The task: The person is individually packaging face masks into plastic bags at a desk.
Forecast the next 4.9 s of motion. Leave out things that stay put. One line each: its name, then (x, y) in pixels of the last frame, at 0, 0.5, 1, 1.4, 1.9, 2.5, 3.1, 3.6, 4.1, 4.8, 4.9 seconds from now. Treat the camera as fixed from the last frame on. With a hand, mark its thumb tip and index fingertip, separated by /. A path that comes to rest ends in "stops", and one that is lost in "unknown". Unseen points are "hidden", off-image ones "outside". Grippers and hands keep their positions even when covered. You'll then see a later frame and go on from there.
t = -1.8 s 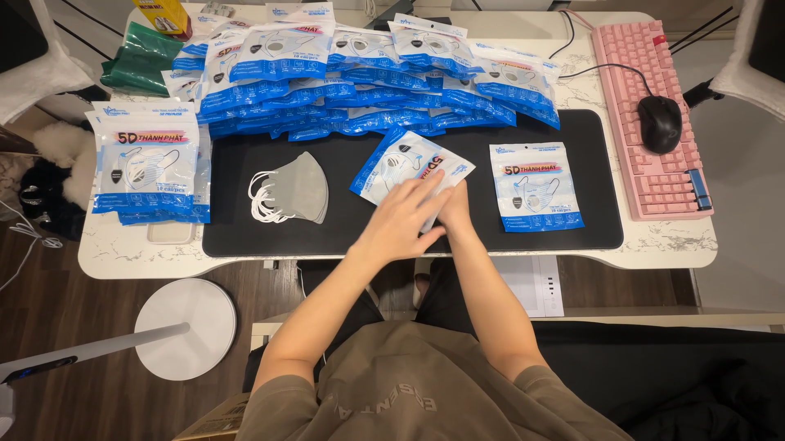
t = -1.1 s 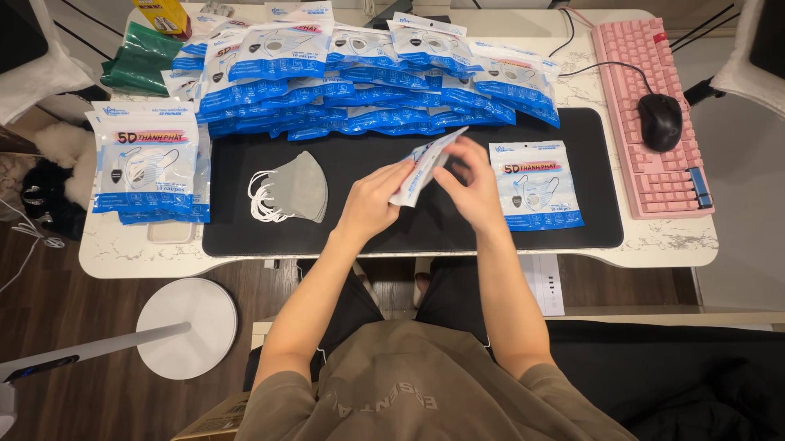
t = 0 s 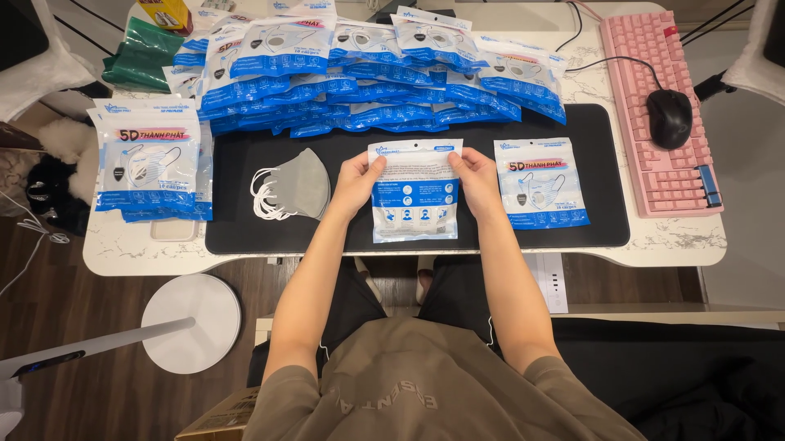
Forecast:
blue and white mask bag: (415, 191) (413, 193) (418, 199) (415, 201) (414, 204) (412, 205) (416, 205) (409, 202) (414, 155) (295, 25) (291, 30)
left hand: (388, 158)/(395, 158) (385, 156)/(391, 160) (405, 165)/(404, 162) (405, 167)/(402, 170) (409, 168)/(408, 167) (409, 168)/(411, 165) (412, 167)/(414, 163) (389, 164)/(395, 165) (379, 182)/(376, 150) (285, 52)/(306, 36) (293, 43)/(302, 35)
right hand: (443, 153)/(441, 153) (444, 151)/(441, 158) (427, 162)/(433, 162) (424, 166)/(431, 169) (424, 176)/(427, 161) (419, 168)/(420, 168) (416, 165)/(417, 169) (435, 168)/(436, 166) (460, 138)/(461, 138) (451, 160)/(452, 148) (452, 161)/(452, 149)

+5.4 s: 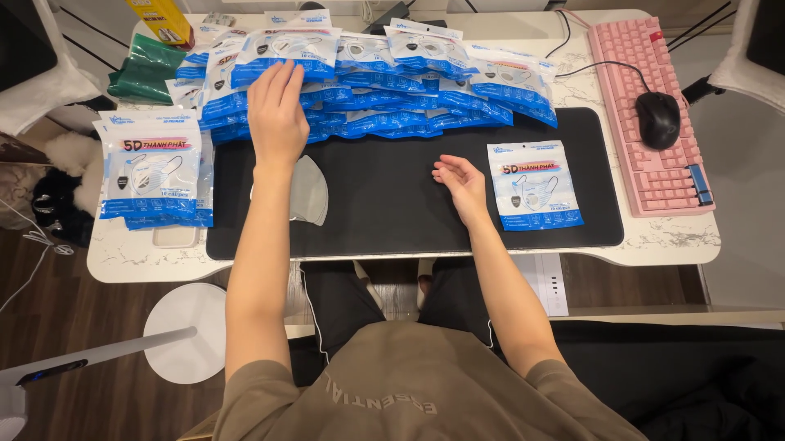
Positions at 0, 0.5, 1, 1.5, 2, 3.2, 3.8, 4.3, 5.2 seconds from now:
grey folded face mask: (305, 191) (305, 191) (303, 190) (307, 186) (388, 181) (408, 184) stops
left hand: (295, 89)/(300, 67) (301, 167)/(291, 158) (302, 171)/(292, 166) (302, 167)/(301, 166) (388, 160)/(386, 153) (361, 153)/(360, 149) (299, 173)/(290, 165) (299, 173)/(289, 170) (295, 175)/(291, 178)
right hand: (441, 169)/(440, 157) (408, 179)/(406, 164) (405, 179)/(398, 166) (407, 176)/(399, 166) (412, 169)/(400, 166) (406, 178)/(405, 174) stops

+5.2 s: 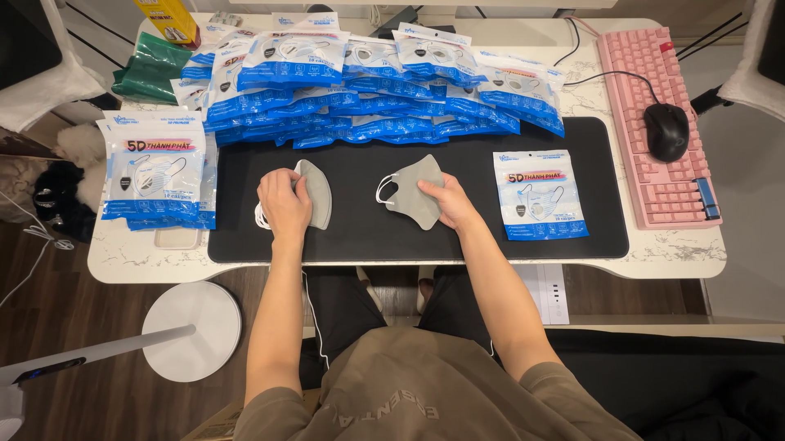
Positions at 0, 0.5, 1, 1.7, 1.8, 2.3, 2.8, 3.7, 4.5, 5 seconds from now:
grey folded face mask: (308, 194) (310, 192) (380, 188) (418, 191) stops
grey folded face mask: hidden hidden (304, 195) (304, 195) (304, 195) (304, 195) (304, 195) (307, 194) (308, 191) (376, 182)
left hand: (300, 178)/(297, 181) (298, 176)/(297, 178) (376, 166)/(373, 156) (414, 172)/(411, 166) (415, 172)/(411, 166) (418, 174)/(412, 169) (383, 162)/(378, 161) (302, 177)/(292, 174) (289, 173)/(289, 176) (373, 158)/(371, 153)

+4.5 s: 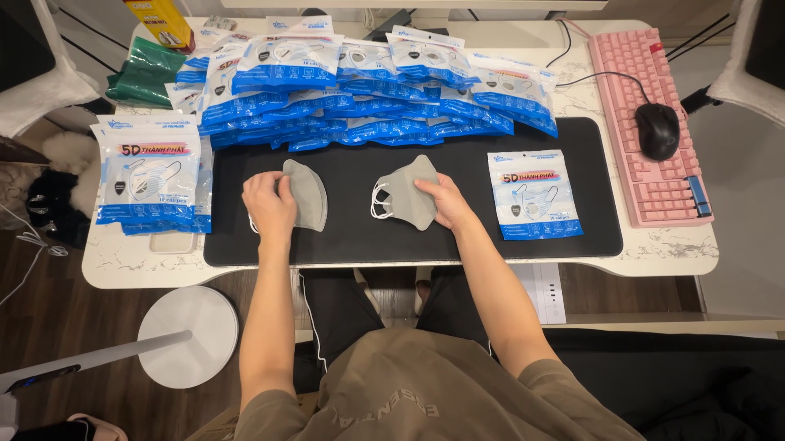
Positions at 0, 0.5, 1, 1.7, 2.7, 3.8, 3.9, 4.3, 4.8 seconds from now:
grey folded face mask: (303, 194) (371, 184) (411, 190) (414, 192) (410, 190) (410, 191) (409, 192) (411, 191) hidden
grey folded face mask: hidden (298, 197) (298, 197) (298, 197) (304, 197) (304, 195) (304, 193) (357, 183) (412, 191)
left hand: (284, 177)/(284, 179) (368, 160)/(366, 156) (408, 168)/(406, 166) (415, 170)/(408, 168) (292, 176)/(286, 175) (290, 176)/(288, 173) (289, 175)/(288, 172) (347, 157)/(349, 150) (408, 166)/(410, 162)

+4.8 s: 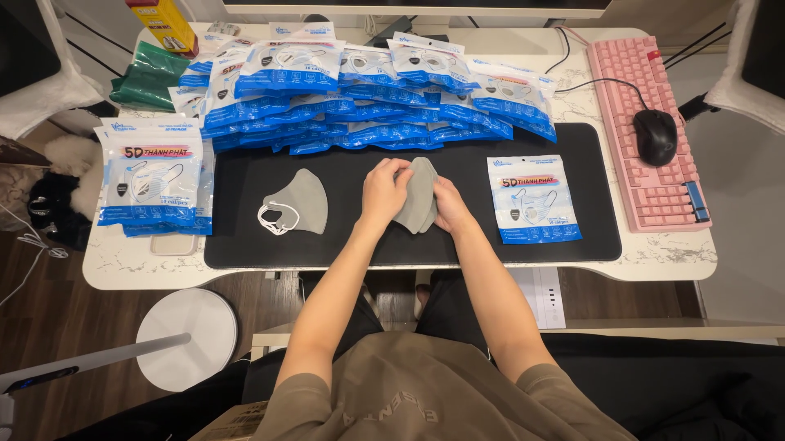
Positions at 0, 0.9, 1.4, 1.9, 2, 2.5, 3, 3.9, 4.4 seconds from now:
left hand: (409, 171)/(410, 167) (414, 172)/(410, 169) (352, 169)/(353, 170) (297, 184)/(295, 183) (299, 184)/(295, 183) (299, 184)/(292, 183) (300, 184)/(291, 183) (297, 184)/(295, 186) (289, 175)/(288, 180)

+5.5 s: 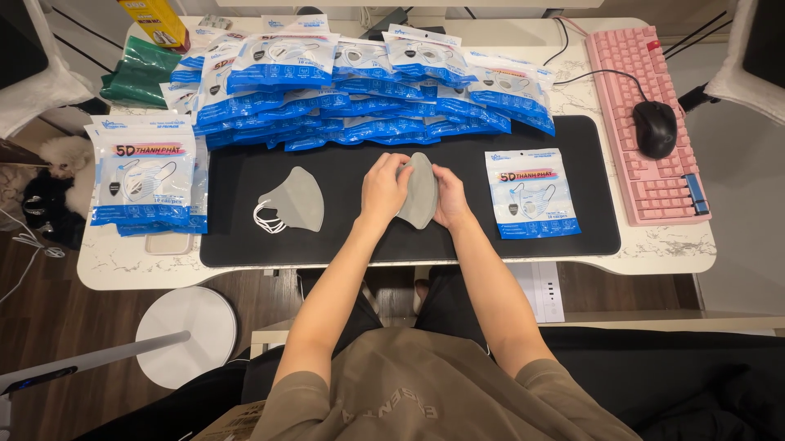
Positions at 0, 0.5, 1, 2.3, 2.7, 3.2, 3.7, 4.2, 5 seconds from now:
grey folded face mask: (296, 200) (296, 200) (296, 200) (299, 199) (299, 197) (298, 197) (302, 187) (404, 188) (414, 190)
left hand: (409, 168)/(408, 161) (410, 170)/(405, 164) (390, 165)/(389, 160) (292, 183)/(286, 182) (283, 180)/(285, 180) (276, 179)/(280, 184) (287, 166)/(288, 166) (399, 164)/(398, 164) (409, 165)/(403, 169)
right hand: (429, 166)/(414, 165) (409, 183)/(406, 175) (408, 184)/(408, 176) (410, 184)/(407, 174) (409, 184)/(407, 175) (408, 183)/(406, 174) (409, 183)/(407, 174) (411, 178)/(407, 173) (436, 160)/(413, 164)

